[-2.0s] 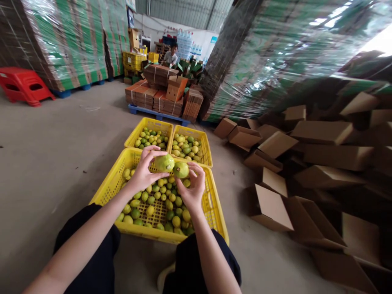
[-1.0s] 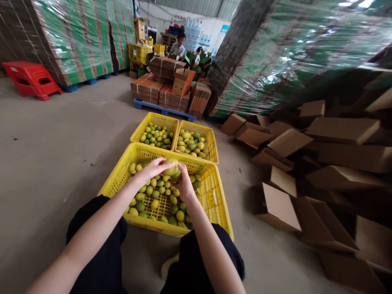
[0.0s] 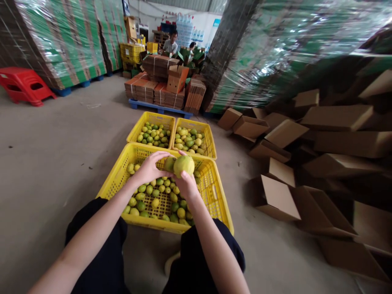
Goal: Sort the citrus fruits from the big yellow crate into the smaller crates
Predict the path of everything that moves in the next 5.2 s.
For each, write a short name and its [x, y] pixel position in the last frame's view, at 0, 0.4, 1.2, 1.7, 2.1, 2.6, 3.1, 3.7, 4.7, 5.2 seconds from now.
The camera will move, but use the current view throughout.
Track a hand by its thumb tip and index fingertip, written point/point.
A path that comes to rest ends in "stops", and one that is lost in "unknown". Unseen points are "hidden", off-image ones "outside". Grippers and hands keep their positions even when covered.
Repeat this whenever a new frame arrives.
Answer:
large yellow-green lemon: [184, 167] [182, 166] [181, 165] [183, 169] [184, 178] [181, 178] [182, 174] [180, 171] [178, 179] [176, 183]
small yellow-green lemon: [170, 165] [168, 158] [168, 159] [161, 164] [159, 172] [162, 170] [166, 171] [166, 169] [158, 178] [157, 173]
left hand: [174, 173]/[173, 157] [170, 164]/[171, 152] [166, 159]/[166, 155] [163, 151]/[165, 157] [156, 163]/[165, 163] [158, 164]/[169, 167] [172, 178]/[167, 164] [165, 172]/[165, 161] [160, 168]/[165, 170] [155, 166]/[163, 169]
right hand: [181, 169]/[179, 153] [176, 169]/[186, 157] [185, 158]/[183, 159] [187, 158]/[180, 162] [189, 164]/[179, 170] [183, 172]/[178, 174] [178, 176]/[185, 169] [181, 174]/[186, 166] [182, 171]/[177, 174] [179, 168]/[171, 181]

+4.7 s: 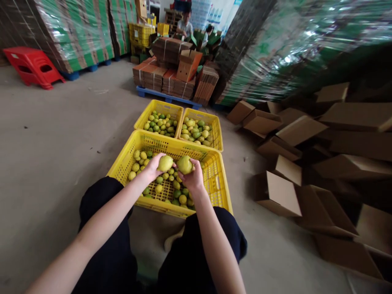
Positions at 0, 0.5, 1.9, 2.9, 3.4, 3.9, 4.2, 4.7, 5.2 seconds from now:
large yellow-green lemon: [185, 165] [183, 169] [183, 167] [209, 172] [192, 182] [196, 169] hidden hidden hidden
left hand: [167, 153]/[172, 156] [162, 152]/[170, 154] [176, 155]/[173, 156] unknown
right hand: [189, 158]/[184, 160] [186, 155]/[178, 166] [186, 158]/[185, 162] [214, 162]/[208, 161] [192, 168]/[188, 174] [205, 157]/[199, 160] [198, 181]/[199, 181] [185, 193]/[189, 188] [192, 187]/[192, 182]

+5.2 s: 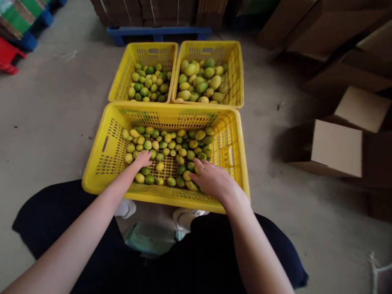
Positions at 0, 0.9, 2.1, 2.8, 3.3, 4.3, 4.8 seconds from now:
bumpy green lemon: hidden hidden hidden [132, 155] [128, 151] [149, 151] [158, 160]
blemished yellow-green lemon: hidden [180, 162] hidden [165, 157] [162, 151] [154, 156] [150, 158]
left hand: [151, 162]/[152, 157] [173, 150]/[174, 162] unknown
right hand: [188, 174]/[189, 166] [174, 161]/[175, 157] [169, 170]/[168, 162] [155, 170]/[170, 140] [152, 163]/[166, 136] [152, 153]/[150, 144] [168, 155]/[149, 150]

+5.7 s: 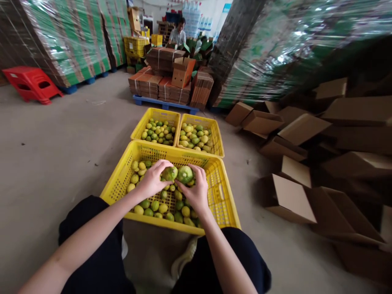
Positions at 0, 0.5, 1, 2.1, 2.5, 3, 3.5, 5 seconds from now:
bumpy green lemon: [185, 175] [188, 170] [194, 180] [180, 177] [186, 172] [201, 176] [189, 178] [189, 173]
blemished yellow-green lemon: [170, 173] [171, 166] [176, 171] [165, 165] [157, 169] [160, 172] [155, 170] [162, 166]
left hand: [172, 179]/[174, 167] [173, 176]/[171, 159] [176, 175]/[181, 167] [174, 164]/[171, 157] [155, 161]/[160, 162] [160, 158]/[166, 163] [150, 156]/[160, 156] [160, 161]/[168, 163]
right hand: [178, 178]/[186, 165] [182, 178]/[191, 166] [204, 171]/[189, 176] [181, 174]/[183, 168] [189, 171]/[191, 166] [210, 168]/[203, 166] [193, 164]/[186, 167] [193, 166]/[185, 169]

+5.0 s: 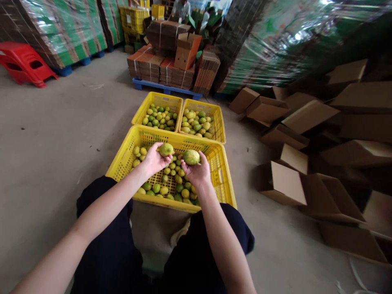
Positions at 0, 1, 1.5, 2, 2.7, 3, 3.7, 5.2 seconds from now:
bumpy green lemon: [192, 157] [189, 158] [193, 157] [213, 161] [187, 196] [181, 245] hidden hidden
blemished yellow-green lemon: [165, 149] [173, 150] [176, 150] [176, 230] hidden hidden hidden hidden
left hand: [164, 144]/[171, 147] [180, 150]/[177, 141] [173, 144]/[178, 142] [187, 228]/[177, 233] [162, 185]/[160, 189] [162, 178]/[163, 180] [150, 173]/[151, 176] [184, 179]/[186, 176]
right hand: [196, 150]/[188, 152] [181, 158]/[189, 149] [200, 150]/[194, 151] [218, 152]/[207, 152] [183, 180]/[177, 186] [165, 231]/[168, 226] [179, 177]/[178, 176] [191, 179]/[190, 172]

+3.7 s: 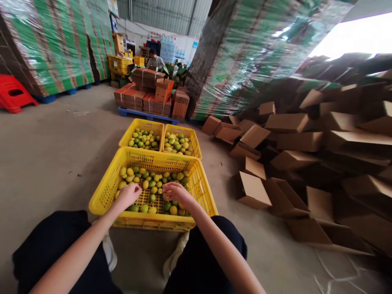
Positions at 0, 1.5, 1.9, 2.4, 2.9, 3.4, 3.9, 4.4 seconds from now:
left hand: [139, 189]/[139, 193] [170, 197]/[172, 193] [174, 186]/[176, 183] [171, 189]/[174, 185] [138, 205]/[138, 205] [146, 202]/[146, 204] [134, 188]/[136, 190] [134, 188]/[130, 183]
right hand: [166, 189]/[165, 188] [176, 192]/[174, 186] [177, 204]/[174, 203] [187, 201]/[183, 200] [183, 178]/[186, 174] [177, 181]/[178, 179] [171, 189]/[171, 184] unknown

